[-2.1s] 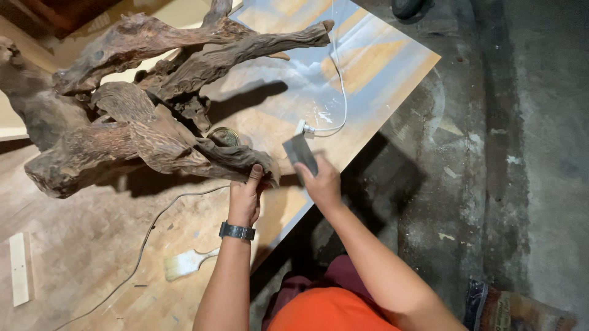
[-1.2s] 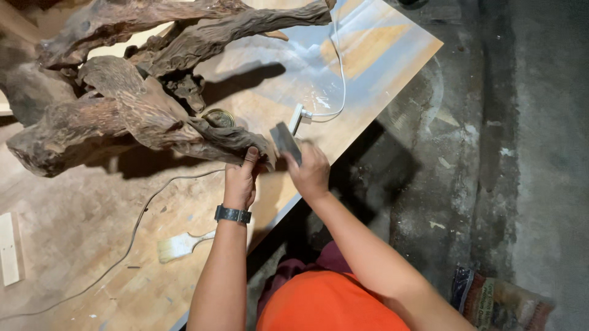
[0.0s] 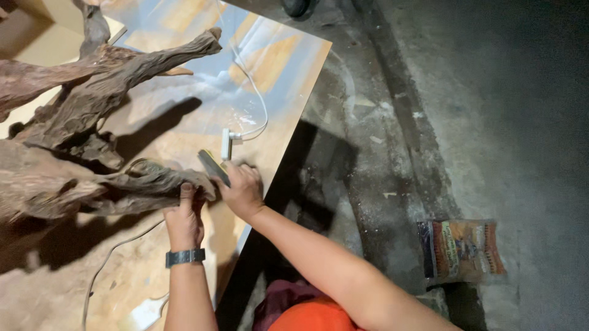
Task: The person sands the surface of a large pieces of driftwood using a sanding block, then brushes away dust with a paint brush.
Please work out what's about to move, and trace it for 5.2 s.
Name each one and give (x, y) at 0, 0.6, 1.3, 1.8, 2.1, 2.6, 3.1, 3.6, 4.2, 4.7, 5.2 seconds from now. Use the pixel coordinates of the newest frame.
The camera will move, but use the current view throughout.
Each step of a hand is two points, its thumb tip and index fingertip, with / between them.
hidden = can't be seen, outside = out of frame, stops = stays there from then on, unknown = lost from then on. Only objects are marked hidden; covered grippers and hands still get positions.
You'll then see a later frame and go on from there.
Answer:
right hand: (208, 181)/(224, 173) (209, 180)/(227, 176) (212, 181)/(223, 171) (210, 180)/(223, 174) (211, 180)/(226, 178) (210, 169)/(228, 170) (216, 187)/(235, 185) (208, 179)/(226, 175) (204, 175)/(225, 145) (210, 175)/(228, 146) (211, 176)/(229, 150)

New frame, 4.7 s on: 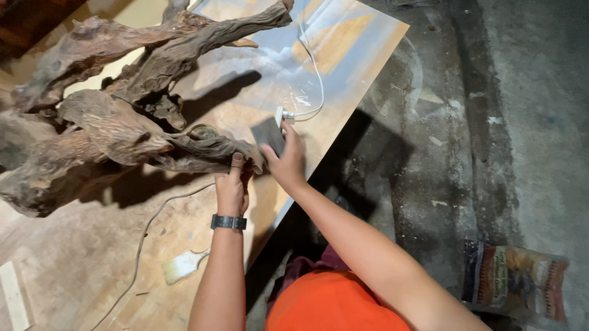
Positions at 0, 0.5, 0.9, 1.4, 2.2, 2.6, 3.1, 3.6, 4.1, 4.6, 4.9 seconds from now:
folded gray and yellow sandpaper: (268, 137) (268, 138) (270, 139) (265, 133) (263, 128) (266, 136) (261, 130) (268, 142) (263, 133) (262, 127) (262, 128)
right hand: (261, 150)/(283, 123) (261, 151)/(282, 127) (262, 155)/(284, 129) (260, 148)/(278, 125) (257, 144)/(272, 120) (263, 151)/(277, 125) (255, 144)/(272, 118) (264, 156)/(282, 131) (258, 148)/(275, 123) (253, 139)/(271, 114) (253, 142)/(271, 115)

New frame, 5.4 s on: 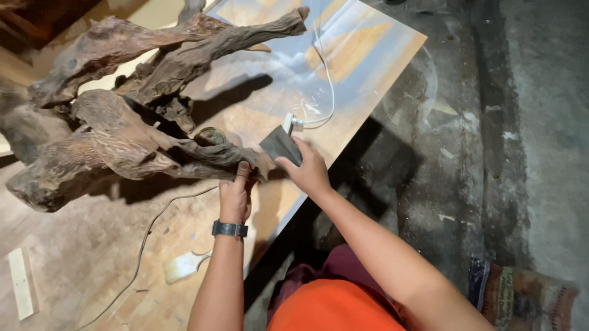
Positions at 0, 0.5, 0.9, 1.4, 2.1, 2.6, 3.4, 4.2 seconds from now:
folded gray and yellow sandpaper: (281, 147) (273, 138) (279, 143) (274, 138) (296, 122) (331, 146) (322, 154) (301, 138)
right hand: (276, 163)/(292, 141) (265, 155)/(280, 133) (274, 158)/(286, 142) (266, 153)/(279, 144) (286, 130)/(295, 129) (337, 150)/(317, 160) (329, 158)/(318, 164) (292, 158)/(298, 160)

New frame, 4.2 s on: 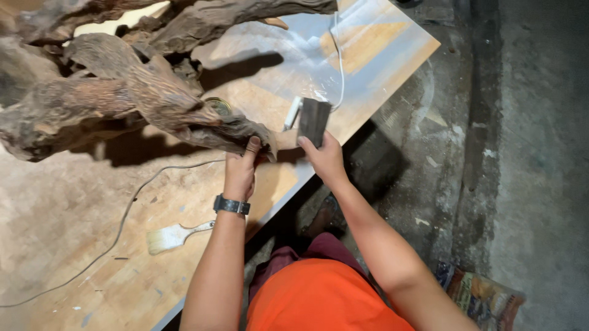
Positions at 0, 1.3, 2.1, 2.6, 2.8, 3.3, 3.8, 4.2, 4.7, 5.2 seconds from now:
folded gray and yellow sandpaper: (313, 122) (313, 121) (315, 113) (303, 117) (303, 124) (287, 118) (283, 118) (280, 121) (281, 121) (282, 127)
right hand: (302, 141)/(307, 144) (303, 135)/(306, 148) (305, 131)/(303, 136) (296, 137)/(306, 142) (297, 144)/(306, 150) (287, 139)/(299, 141) (279, 140)/(296, 142) (278, 141)/(295, 145) (277, 137)/(295, 144) (278, 147)/(293, 147)

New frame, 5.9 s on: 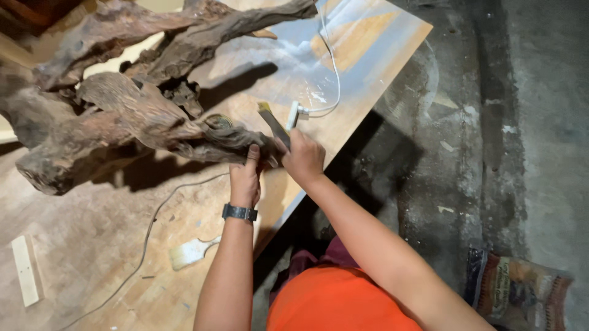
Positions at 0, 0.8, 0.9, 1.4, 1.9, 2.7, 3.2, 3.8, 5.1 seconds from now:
folded gray and yellow sandpaper: (274, 126) (286, 134) (277, 126) (288, 132) (279, 125) (274, 125) (287, 133) (291, 128) (305, 149)
left hand: (257, 143)/(251, 140) (259, 146)/(251, 142) (257, 145)/(250, 141) (259, 145)/(252, 142) (257, 145)/(252, 145) (257, 143)/(252, 140) (257, 144)/(252, 142) (257, 144)/(249, 140) (260, 210)/(255, 205)
right hand: (274, 144)/(291, 144) (283, 153)/(302, 156) (276, 145)/(295, 145) (286, 153)/(304, 157) (278, 144)/(295, 146) (273, 145)/(292, 145) (287, 154)/(304, 155) (290, 149)/(304, 152) (308, 175)/(314, 177)

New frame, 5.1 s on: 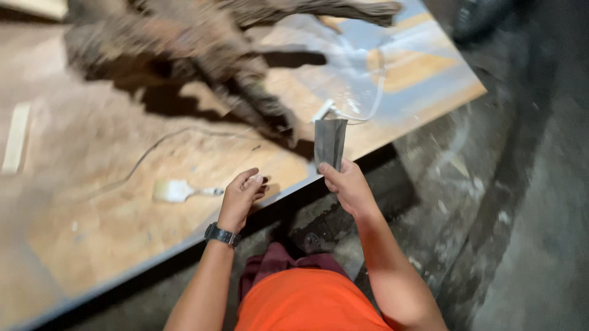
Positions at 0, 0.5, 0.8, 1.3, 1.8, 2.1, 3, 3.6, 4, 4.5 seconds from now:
folded gray and yellow sandpaper: (329, 144) (189, 220) (144, 256) (152, 257) (121, 257) (111, 263) (92, 291) (81, 291) (67, 290) (90, 274)
white paint brush: (179, 190) (179, 190) (179, 190) (182, 202) (160, 219) (162, 248) (62, 220) (114, 281) (128, 284) (71, 231)
left hand: (261, 181)/(258, 175) (203, 222)/(212, 228) (155, 260)/(162, 257) (158, 263)/(164, 260) (124, 266)/(122, 255) (117, 273)/(118, 263) (93, 298)/(93, 288) (81, 293)/(82, 282) (68, 298)/(74, 289) (85, 283)/(87, 270)
right hand: (321, 169)/(326, 173) (224, 222)/(226, 221) (196, 216)/(188, 197) (202, 209)/(196, 197) (194, 238)/(192, 218) (187, 244)/(187, 242) (110, 235)/(120, 244) (143, 270)/(153, 252) (157, 271)/(157, 266) (123, 236)/(112, 232)

